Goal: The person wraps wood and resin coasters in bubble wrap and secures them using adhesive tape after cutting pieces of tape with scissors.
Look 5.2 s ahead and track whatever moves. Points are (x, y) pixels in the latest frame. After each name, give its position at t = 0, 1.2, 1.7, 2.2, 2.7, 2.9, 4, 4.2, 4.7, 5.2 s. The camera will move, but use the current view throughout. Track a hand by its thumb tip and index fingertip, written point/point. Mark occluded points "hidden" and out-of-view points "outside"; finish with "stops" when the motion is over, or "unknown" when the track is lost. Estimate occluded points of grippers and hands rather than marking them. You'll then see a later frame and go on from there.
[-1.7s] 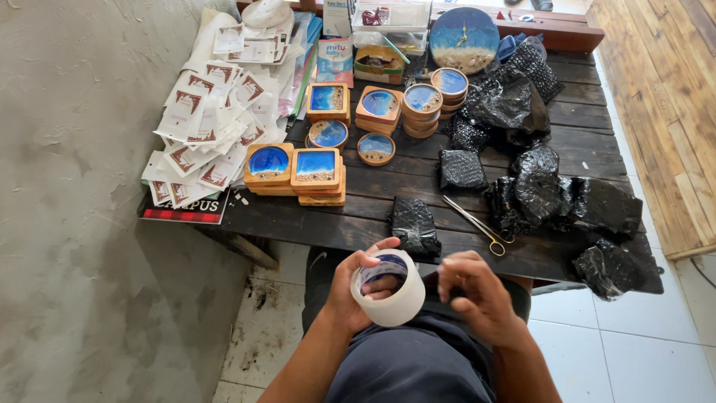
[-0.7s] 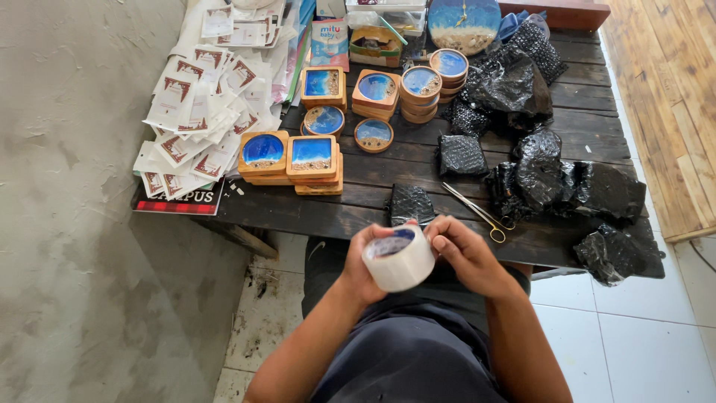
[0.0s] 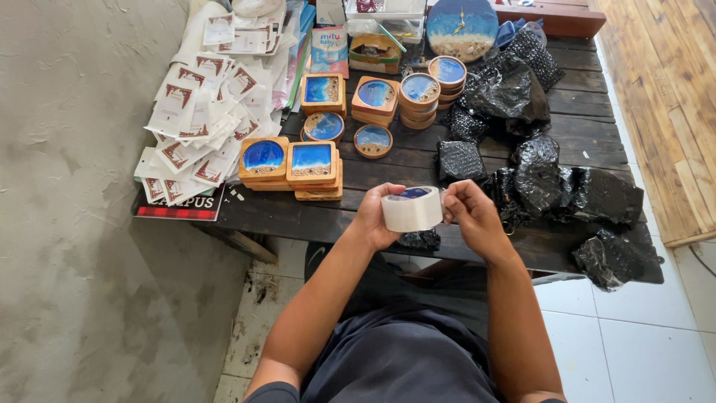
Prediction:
roll of clear adhesive tape: (412, 209) (394, 211) (377, 221) (372, 212) (378, 208) stops
gold-handled scissors: (476, 216) (476, 216) (476, 216) (476, 216) (476, 216) (476, 218) (416, 192) stops
left hand: (403, 190)/(411, 193) (370, 191)/(377, 168) (378, 198)/(372, 193) (377, 194)/(372, 193) (380, 196)/(375, 191) (380, 194)/(375, 192) (375, 197)/(378, 197) (375, 197)/(378, 196) (374, 196)/(379, 194) (378, 206)/(366, 170)
right hand: (450, 198)/(449, 196) (392, 240)/(389, 221) (379, 249)/(378, 237) (396, 232)/(395, 215) (500, 243)/(501, 230) (500, 244)/(505, 230) (447, 222)/(453, 188) (445, 221)/(447, 188) (445, 209)/(445, 198) (451, 226)/(446, 192)

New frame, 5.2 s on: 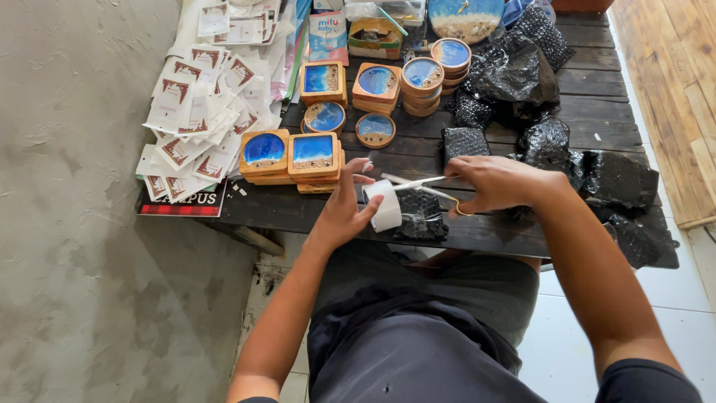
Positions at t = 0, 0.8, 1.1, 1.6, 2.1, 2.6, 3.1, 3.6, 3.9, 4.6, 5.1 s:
roll of clear adhesive tape: (381, 206) (379, 186) (380, 182) (368, 202) (373, 171) (366, 157) (360, 147) stops
gold-handled scissors: (423, 186) (469, 203) (468, 200) (470, 197) (475, 192) stops
coaster packet in black bubble wrap: (422, 215) (422, 215) (422, 215) (419, 211) (442, 207) (457, 208) (430, 225) (447, 263) (445, 253) (434, 252) (442, 261)
small piece of clear tape: (367, 167) (383, 116) (379, 126) hidden hidden hidden (358, 179) (364, 205) (366, 193) (358, 196) (388, 210)
left hand: (382, 198)/(368, 161) (376, 155)/(382, 120) (407, 198)/(380, 127) (392, 226)/(369, 192) (391, 180)/(376, 146) (389, 179)/(371, 147) (409, 226)/(351, 186) (409, 258)/(358, 204) (405, 250)/(361, 195) (413, 249)/(355, 196) (420, 261)/(379, 209)
right hand: (457, 217)/(451, 181) (490, 230)/(497, 214) (485, 226)/(491, 219) (421, 199)/(428, 191) (445, 201)/(449, 195) (459, 198)/(464, 193) (431, 218)/(434, 210) (439, 266)/(429, 261) (428, 259)/(427, 258) (422, 257)/(420, 249) (398, 216)/(402, 208)

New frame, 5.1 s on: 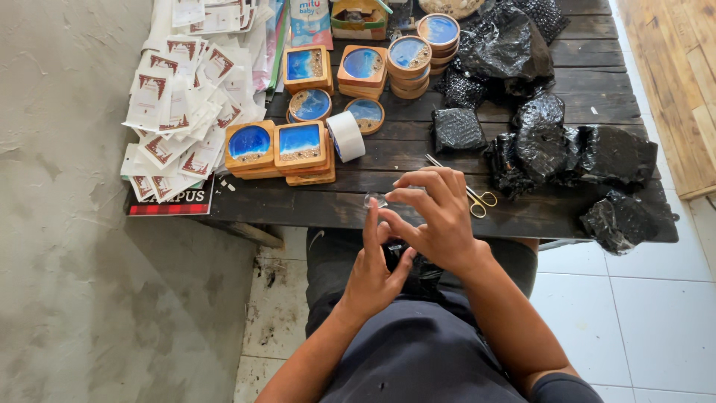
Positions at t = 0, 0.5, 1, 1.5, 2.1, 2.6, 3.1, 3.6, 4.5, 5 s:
coaster packet in black bubble wrap: (411, 265) (393, 240) (384, 233) (380, 232) (399, 243) (408, 230) (453, 200) (550, 101) (540, 112) (540, 112)
small piece of clear tape: (375, 201) (417, 216) (387, 228) hidden hidden hidden hidden hidden hidden hidden
long strip of black bubble wrap: hidden hidden hidden hidden hidden hidden hidden hidden (465, 90) (498, 44)
left hand: (411, 251)/(366, 200) (381, 231)/(344, 192) (379, 229)/(347, 192) (364, 234)/(337, 194) (394, 231)/(383, 209) (395, 223)/(402, 227) (424, 214)/(417, 199) (394, 222)/(399, 215) (378, 226)/(384, 215) (378, 226)/(386, 217)
right hand: (384, 207)/(388, 199) (424, 216)/(420, 212) (401, 229)/(387, 224) (388, 251)/(382, 233) (404, 254)/(403, 227) (419, 253)/(403, 238) (475, 216)/(495, 185) (569, 107)/(580, 93) (461, 105)/(456, 96) (532, 1)/(531, 5)

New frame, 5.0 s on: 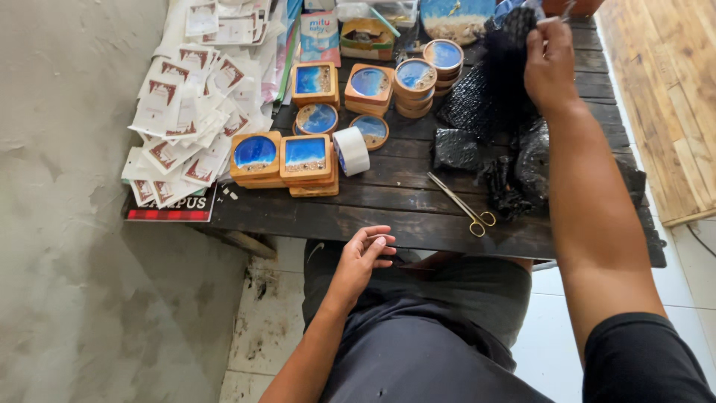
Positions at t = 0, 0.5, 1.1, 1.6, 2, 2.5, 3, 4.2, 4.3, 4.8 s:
long strip of black bubble wrap: (503, 73) (512, 73) (408, 214) (409, 224) (420, 224) (429, 225) stops
round wood and blue resin coaster: (369, 131) (369, 131) (369, 131) (369, 131) (369, 131) (369, 131) hidden (404, 223) (404, 226) (397, 226)
left hand: (383, 240)/(390, 231) (412, 201)/(409, 177) (394, 194)/(384, 182) (370, 218)/(370, 228) (333, 230)/(320, 215) (401, 166)/(400, 144) (380, 128)/(371, 116) (424, 244)/(386, 201) (424, 247)/(385, 203) (338, 238)/(313, 237)
right hand: (536, 35)/(535, 38) outside (472, 280)/(468, 277) (492, 238)/(477, 215) (433, 245)/(416, 221) (419, 244)/(411, 218) (436, 254)/(428, 230) (428, 250)/(426, 225) (429, 250)/(426, 223) (397, 251)/(408, 198)

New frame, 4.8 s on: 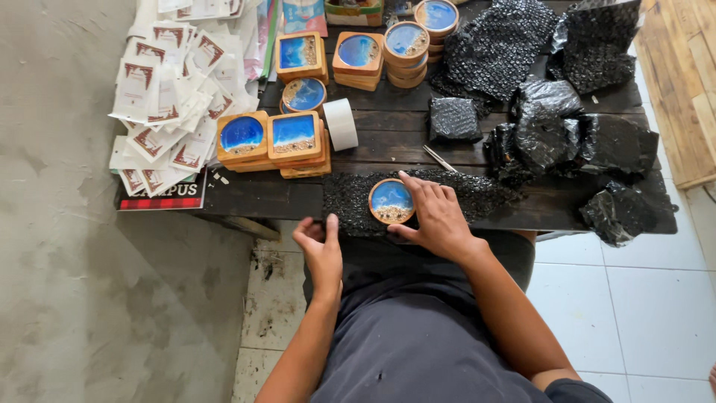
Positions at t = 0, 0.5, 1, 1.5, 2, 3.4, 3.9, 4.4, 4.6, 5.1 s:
long strip of black bubble wrap: (418, 201) (418, 201) (424, 196) (376, 194) (374, 197) (366, 205) (388, 196) (396, 192) (402, 192) (404, 194)
left hand: (333, 217)/(307, 218) (365, 219)/(344, 197) (389, 226)/(375, 190) (367, 215)/(344, 187) (351, 194)/(340, 177) (342, 217)/(343, 231) (384, 208)/(379, 205) (413, 226)/(404, 201) (408, 229)/(409, 203) (410, 236)/(419, 220)
right hand: (393, 228)/(402, 172) (488, 213)/(496, 206) (443, 186)/(459, 198) (376, 219)/(371, 213) (390, 216)/(386, 187) (368, 214)/(371, 200) (384, 216)/(397, 214) (408, 199)/(408, 196) (420, 189)/(426, 180) (420, 195)/(427, 193)

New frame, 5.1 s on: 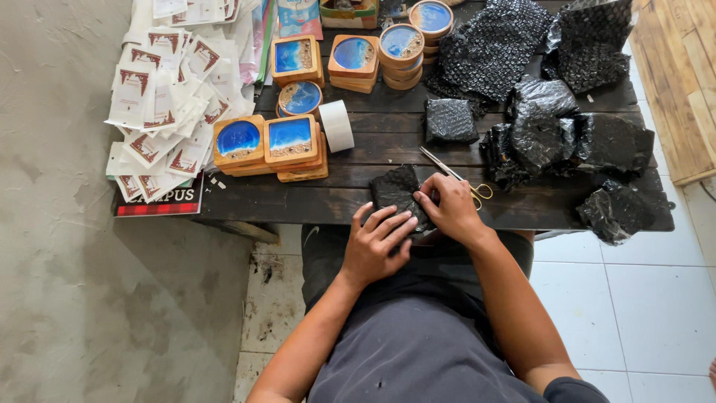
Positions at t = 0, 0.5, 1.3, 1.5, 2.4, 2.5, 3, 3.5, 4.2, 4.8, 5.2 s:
roll of clear adhesive tape: (336, 127) (336, 127) (336, 127) (336, 127) (403, 176) (432, 235) (420, 219) (427, 199) (427, 207) (428, 209) (436, 214)
long strip of black bubble wrap: (402, 197) (410, 213) (408, 196) (408, 181) (407, 175) stops
left hand: (408, 239)/(417, 222) (406, 204)/(408, 187) (402, 186)/(393, 179) (399, 176)/(387, 172) (392, 197)/(382, 169) (415, 242)/(410, 221) (399, 215)/(401, 186) (408, 211)/(395, 181) (419, 222)/(393, 176) (419, 223)/(401, 174) (428, 238)/(406, 192)
right hand: (417, 197)/(425, 195) (419, 198)/(422, 189) (414, 176)/(410, 170) (442, 178)/(439, 167) (447, 223)/(448, 174) (468, 243)/(447, 168) (424, 251)/(436, 194) (415, 229)/(436, 192) (414, 244)/(433, 209) (418, 245)/(441, 210) (464, 240)/(467, 200)

